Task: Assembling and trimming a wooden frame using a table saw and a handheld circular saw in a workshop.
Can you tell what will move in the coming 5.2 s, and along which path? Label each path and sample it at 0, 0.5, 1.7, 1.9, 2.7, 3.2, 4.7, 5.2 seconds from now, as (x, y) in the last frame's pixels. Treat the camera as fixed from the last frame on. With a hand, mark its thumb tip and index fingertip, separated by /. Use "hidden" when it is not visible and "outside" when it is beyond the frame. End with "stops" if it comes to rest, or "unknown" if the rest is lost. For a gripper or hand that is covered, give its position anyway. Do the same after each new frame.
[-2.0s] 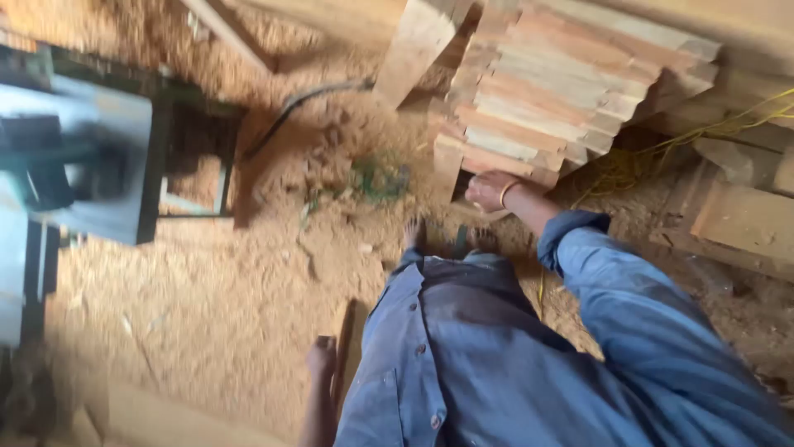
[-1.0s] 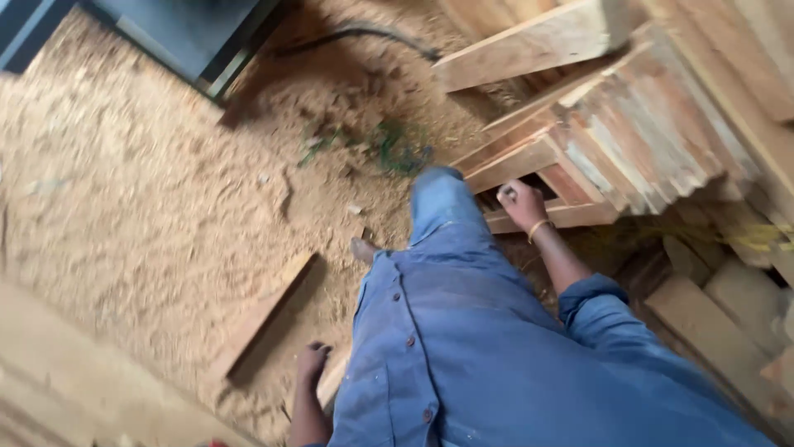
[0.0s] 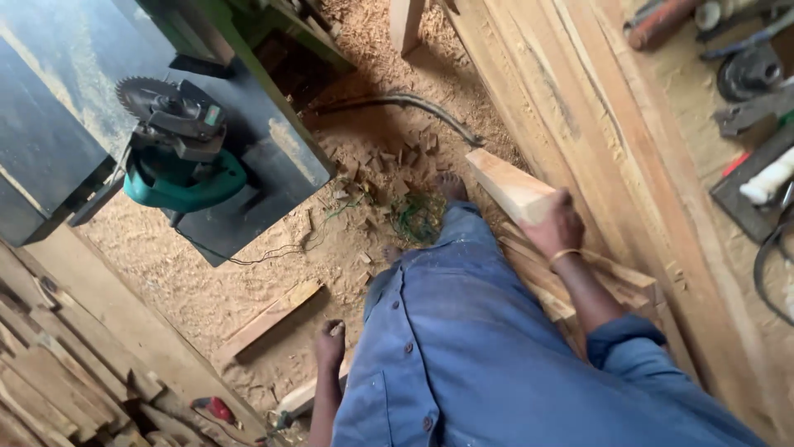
narrow pale wooden frame: (516, 190) (510, 128) outside outside stops
left hand: (342, 323)/(339, 322) (405, 348)/(406, 348) (411, 353)/(412, 351) (401, 350)/(401, 351) (304, 363)/(308, 360) (238, 394)/(244, 389) (14, 345)/(27, 341) outside/(5, 348)
right hand: (520, 219)/(558, 195) (485, 140)/(517, 93) (432, 31)/(417, 1) (432, 131)/(434, 119) (316, 236)/(317, 234) (127, 244)/(126, 235) unknown

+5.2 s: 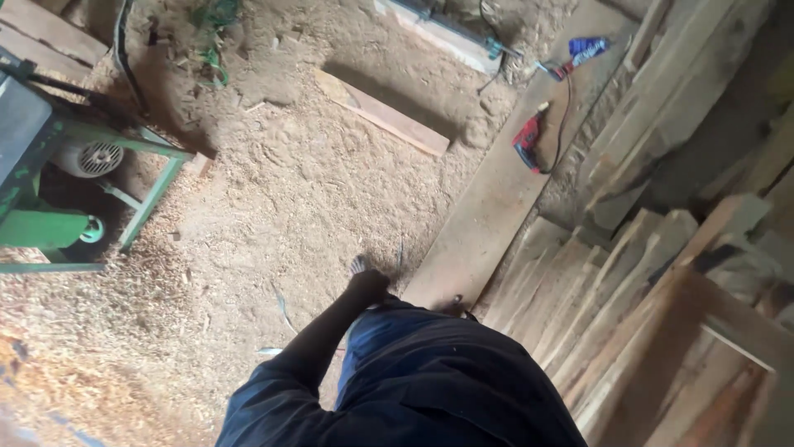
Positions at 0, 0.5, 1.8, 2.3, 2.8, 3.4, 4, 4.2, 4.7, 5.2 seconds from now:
rectangular wooden frame with open centre: hidden (463, 197) outside outside outside outside outside outside outside outside
left hand: (388, 297)/(380, 291) (322, 237)/(324, 194) outside outside (2, 27)/outside outside/(4, 42) (37, 7)/outside outside outside outside

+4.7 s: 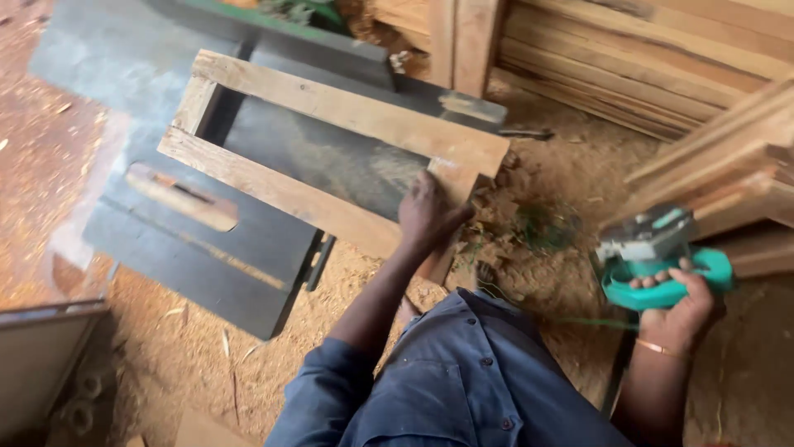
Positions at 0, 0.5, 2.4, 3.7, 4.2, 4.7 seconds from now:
rectangular wooden frame with open centre: (329, 158) (379, 153) hidden (335, 149) stops
teal handheld circular saw: (658, 261) (660, 358) (598, 328) (528, 210) (526, 210) (535, 190)
left hand: (467, 209)/(430, 185) (382, 183)/(353, 163) unknown
right hand: (681, 271)/(684, 262) (684, 369)/(681, 368) (660, 353)/(661, 353) (577, 201)/(580, 197) (571, 202)/(570, 206) (575, 189)/(578, 191)

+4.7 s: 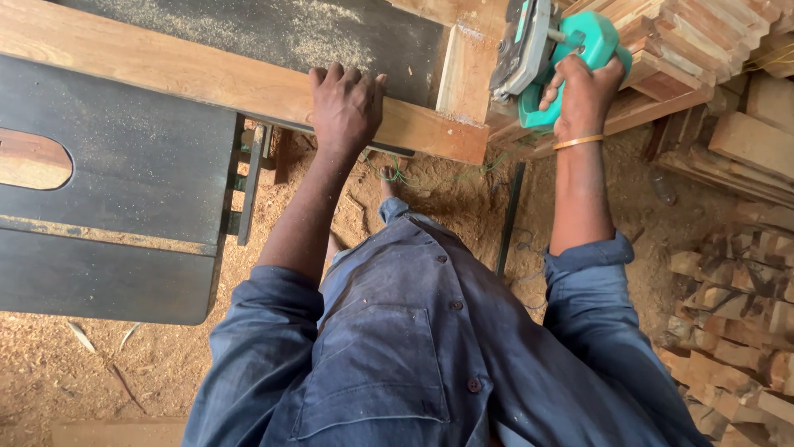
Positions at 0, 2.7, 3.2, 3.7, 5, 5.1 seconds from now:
rectangular wooden frame with open centre: (242, 22) hidden (260, 84) (249, 82) (202, 106) (209, 111)
teal handheld circular saw: (556, 60) (520, 204) (526, 184) (543, 165) (583, 202) (577, 194)
right hand: (563, 59)/(568, 62) (529, 208)/(538, 210) (530, 186)/(541, 187) (555, 171)/(565, 164) (607, 216)/(609, 220) (603, 210)/(605, 213)

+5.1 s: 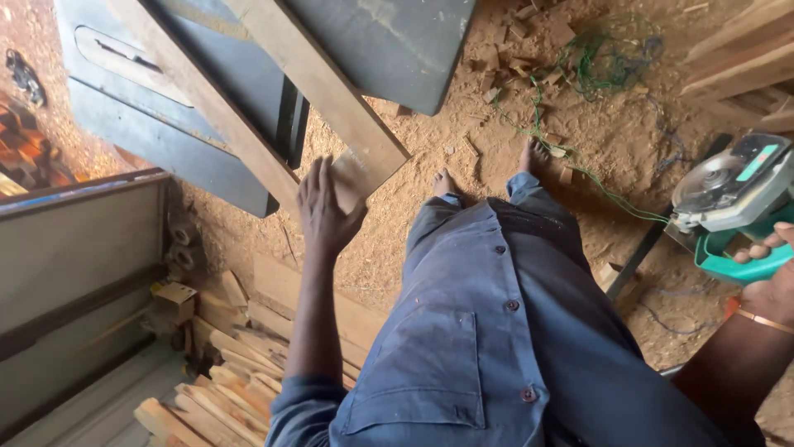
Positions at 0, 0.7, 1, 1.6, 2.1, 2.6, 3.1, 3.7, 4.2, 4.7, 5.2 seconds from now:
rectangular wooden frame with open centre: (236, 68) (218, 68) (244, 123) (331, 20) outside outside outside outside outside stops
teal handheld circular saw: (739, 205) (769, 212) (774, 201) (675, 295) (645, 296) (629, 81) (594, 43) (593, 34) (609, 9) outside outside
left hand: (365, 199)/(325, 154) (332, 83)/(272, 86) (318, 238)/(268, 197) (265, 109)/(273, 66) (353, 26)/(344, 38) (358, 18)/(343, 38) (352, 20)/(343, 32) stops
right hand: (776, 240)/(780, 245) (789, 227)/outside outside (683, 318)/(706, 321) (647, 313)/(669, 312) (652, 96)/(670, 83) (616, 41)/(632, 20) (608, 33)/(622, 20) (622, 9)/(633, 7) outside outside

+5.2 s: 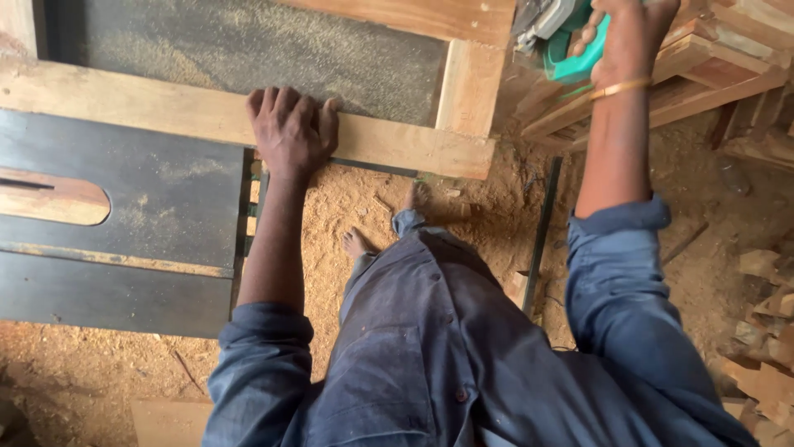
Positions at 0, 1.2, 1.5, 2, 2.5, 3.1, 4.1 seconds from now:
rectangular wooden frame with open centre: (246, 56) (227, 69) (233, 80) (238, 91) stops
teal handheld circular saw: (568, 30) (525, 242) (523, 242) (523, 236) (521, 234) (520, 231) (527, 189)
left hand: (326, 98)/(313, 113) (397, 114)/(383, 118) (396, 112)/(380, 118) (398, 110)/(383, 111) (400, 109)/(385, 109) (398, 111)/(383, 115) (394, 117)/(381, 118)
right hand: (603, 3)/outside (537, 245)/(544, 234) (535, 245)/(543, 236) (534, 240)/(543, 234) (535, 240)/(542, 231) (530, 236)/(539, 238) (536, 191)/(545, 191)

